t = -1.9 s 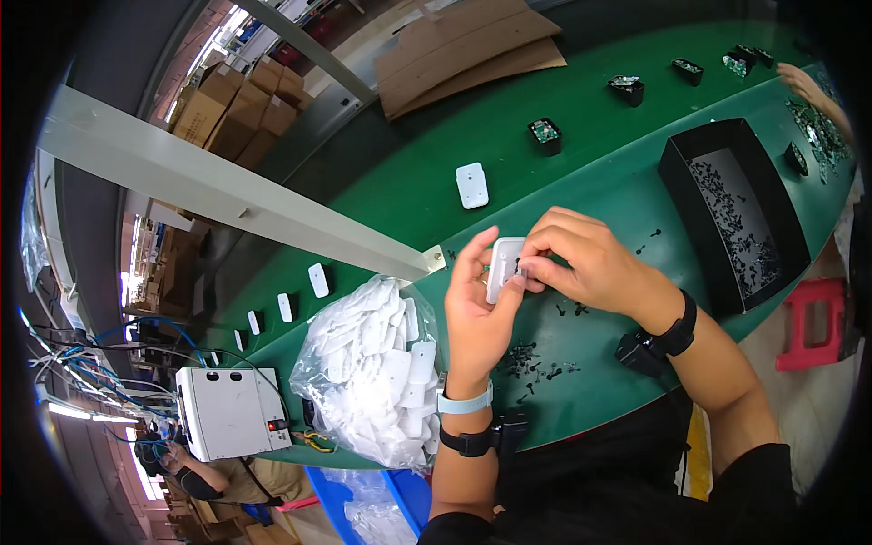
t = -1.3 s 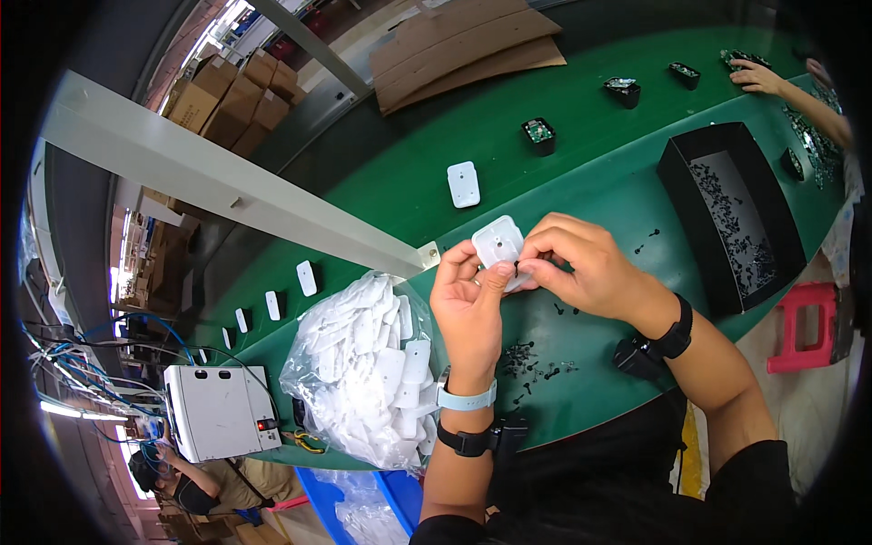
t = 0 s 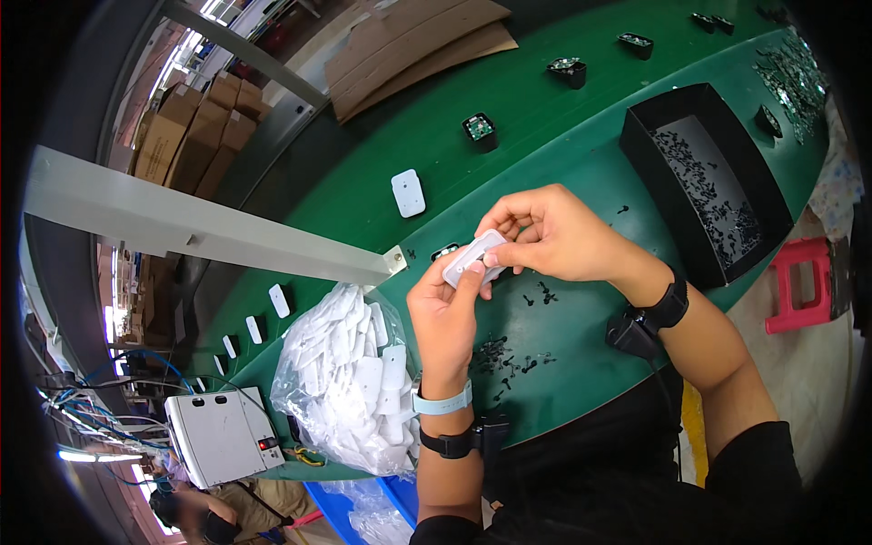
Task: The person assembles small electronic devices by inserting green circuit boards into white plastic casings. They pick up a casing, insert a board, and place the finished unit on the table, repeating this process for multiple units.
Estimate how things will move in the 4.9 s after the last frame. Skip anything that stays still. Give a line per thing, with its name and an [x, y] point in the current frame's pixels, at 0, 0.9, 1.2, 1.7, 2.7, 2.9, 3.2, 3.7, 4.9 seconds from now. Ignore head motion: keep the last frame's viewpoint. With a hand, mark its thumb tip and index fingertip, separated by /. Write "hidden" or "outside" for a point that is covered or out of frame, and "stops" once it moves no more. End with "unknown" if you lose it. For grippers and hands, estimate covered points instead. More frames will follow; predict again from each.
white plastic cover: [474, 259] [416, 261] [434, 256] [410, 247] [453, 226] [447, 228] [408, 259] [388, 209] [374, 209]
black casing with circuit board: [447, 253] [462, 256] [474, 260] [491, 228] [492, 232] [489, 231] [480, 243] hidden hidden
small black plastic pin: [481, 259] [406, 256] [419, 254] [430, 241] hidden hidden hidden hidden hidden
left hand: [473, 262]/[477, 244] [398, 262]/[404, 250] [409, 263]/[418, 250] [417, 257]/[428, 242] [472, 263]/[470, 233] [476, 262]/[467, 233] [490, 253]/[466, 232] [445, 253]/[421, 245] [401, 299]/[389, 285]
right hand: [489, 258]/[483, 238] [461, 299]/[446, 220] [460, 308]/[441, 231] [498, 231]/[468, 191] [492, 248]/[478, 205] [494, 246]/[482, 207] [479, 231]/[473, 207] [433, 179]/[423, 165] [534, 291]/[533, 290]

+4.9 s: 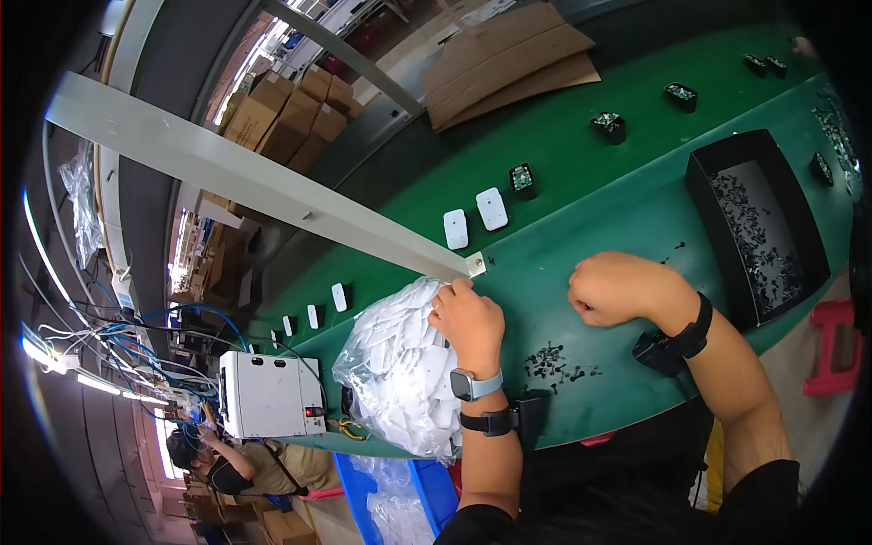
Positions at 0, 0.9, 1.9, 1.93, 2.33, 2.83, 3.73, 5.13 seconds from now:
white plastic cover: hidden [441, 291] [452, 281] [462, 276] [530, 288] [538, 268] stops
left hand: [476, 300]/[467, 285] [448, 303]/[437, 287] [462, 284]/[448, 271] [469, 281]/[452, 267] [528, 285]/[530, 281] [536, 287]/[520, 241] [556, 278]/[540, 244] [545, 272]/[548, 255]
right hand: [595, 309]/[595, 308] [568, 297]/[578, 291] [561, 282]/[571, 278] [558, 281]/[568, 277] [558, 265]/[563, 267] [558, 268]/[560, 268] [559, 261]/[566, 255] [552, 261]/[551, 247]

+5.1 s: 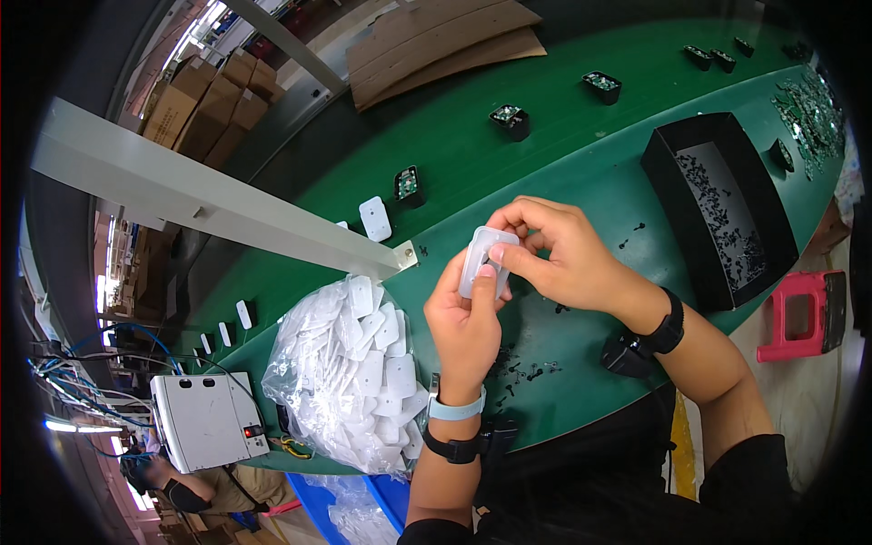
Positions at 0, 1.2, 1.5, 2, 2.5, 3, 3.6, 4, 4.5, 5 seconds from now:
white plastic cover: [485, 262] [385, 275] [463, 247] [500, 236] [491, 240] [483, 248] [415, 233] [402, 209] [394, 210] [394, 210]
black casing with circuit board: [407, 185] [487, 245] [525, 252] [527, 242] [517, 241] [515, 241] hidden hidden hidden hidden
small black plastic pin: hidden [424, 245] [479, 231] hidden hidden hidden hidden hidden hidden hidden
left hand: [488, 264]/[489, 243] [402, 264]/[428, 242] [454, 254]/[475, 227] [503, 268]/[496, 238] [507, 273]/[497, 242] [516, 273]/[495, 237] [467, 256]/[413, 235] [426, 270]/[404, 266] [381, 298]/[364, 282] [374, 298]/[358, 281]
right hand: [496, 251]/[493, 235] [505, 231]/[487, 202] [527, 264]/[522, 219] [532, 251]/[527, 217] [528, 247]/[520, 218] [530, 249]/[521, 222] [453, 212]/[445, 187] [444, 180]/[445, 157] [558, 262]/[549, 260] [558, 273]/[556, 271]

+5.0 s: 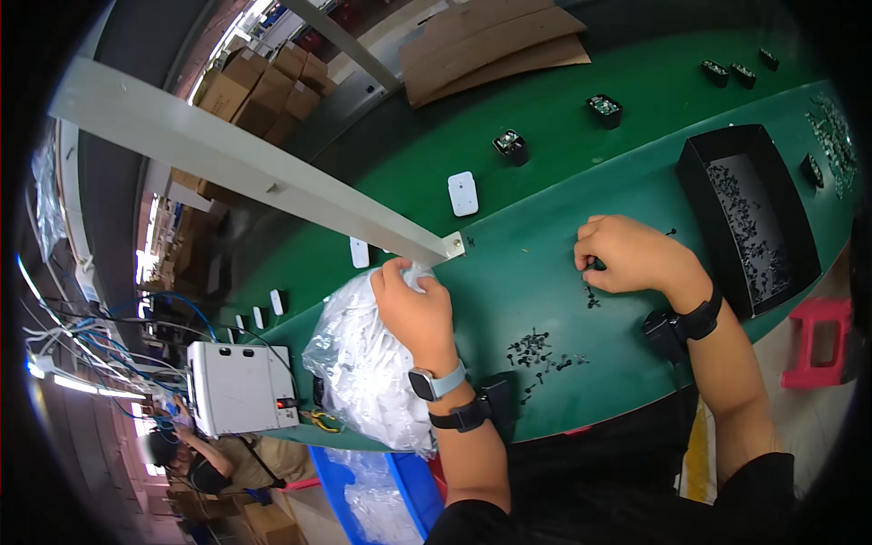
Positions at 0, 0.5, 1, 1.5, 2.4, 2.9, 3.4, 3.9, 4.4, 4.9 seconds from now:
white plastic cover: [416, 277] [425, 278] [472, 301] [479, 300] [531, 257] [533, 254] [547, 252] [550, 248] [545, 250] [540, 248]
left hand: [421, 282]/[408, 266] [436, 289]/[421, 268] [436, 273]/[426, 257] [486, 312]/[465, 280] [543, 294]/[506, 225] [548, 282]/[507, 226] [555, 271]/[526, 232] [549, 267]/[536, 240] [536, 263]/[523, 238] [541, 259]/[521, 239]
right hand: [594, 272]/[592, 269] [595, 265]/[590, 265] [587, 256]/[578, 256] [578, 258]/[572, 251] [565, 250]/[582, 246] [564, 255]/[572, 252] [569, 252]/[581, 252] [570, 246]/[580, 238] [560, 242]/[553, 220] [557, 249]/[556, 240]

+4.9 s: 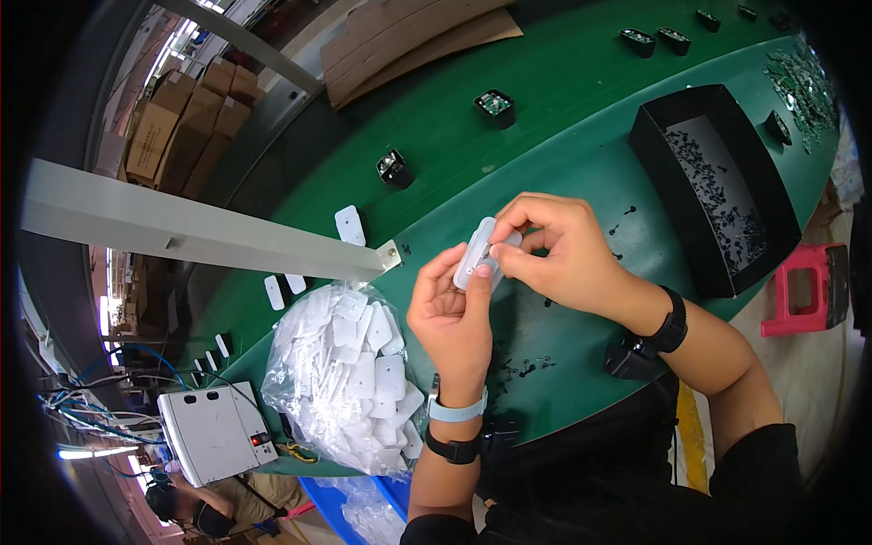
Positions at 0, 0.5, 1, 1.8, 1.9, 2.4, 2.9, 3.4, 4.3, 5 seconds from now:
white plastic cover: [480, 253] [485, 256] [360, 275] [431, 255] [433, 254] [443, 261] [435, 260] [441, 256] [429, 260] [437, 263]
black casing with circuit board: [394, 168] [394, 168] [394, 168] [459, 307] [462, 308] [473, 309] [463, 306] [463, 303] [469, 302] [495, 279]
small black plastic pin: [494, 253] [492, 257] [362, 265] [434, 244] [435, 244] [445, 253] [436, 250] [442, 248] [429, 253] [438, 255]
left hand: [483, 264]/[459, 243] [488, 265]/[481, 246] [366, 273]/[372, 268] [423, 255]/[436, 254] [428, 255]/[440, 256] [436, 260]/[446, 266] [429, 259]/[442, 259] [434, 256]/[448, 254] [426, 264]/[436, 257] [432, 266]/[443, 257]
right hand: [500, 250]/[498, 240] [505, 256]/[504, 236] [415, 201]/[413, 159] [514, 300]/[496, 279] [514, 305]/[498, 284] [511, 304]/[506, 295] [505, 326]/[486, 275] [506, 319]/[495, 294] [504, 303]/[507, 297] [518, 279]/[503, 245]

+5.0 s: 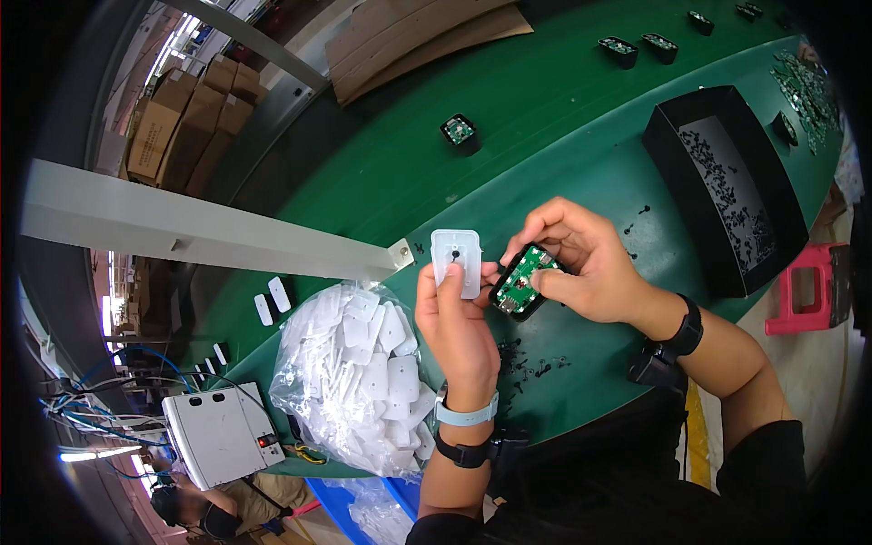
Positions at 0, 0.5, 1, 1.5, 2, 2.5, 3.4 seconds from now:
white plastic cover: [455, 263] [457, 276] [462, 269] [460, 255] [473, 241] [494, 240] [508, 242]
black casing with circuit board: [525, 281] [518, 292] [518, 288] [519, 257] [520, 237] [532, 231] [527, 239]
small black plastic pin: [455, 255] [461, 269] [464, 262] [461, 245] [475, 232] [494, 232] hidden
left hand: [450, 266]/[460, 257] [457, 276]/[459, 268] [465, 273]/[462, 263] [456, 256]/[471, 245] [451, 256]/[480, 232] [479, 264]/[481, 224] [516, 277]/[502, 242]
right hand: [537, 279]/[522, 245] [527, 286]/[516, 244] [523, 290]/[515, 253] [531, 278]/[506, 219] [530, 252]/[510, 199] [527, 246]/[515, 194] [531, 256]/[513, 211]

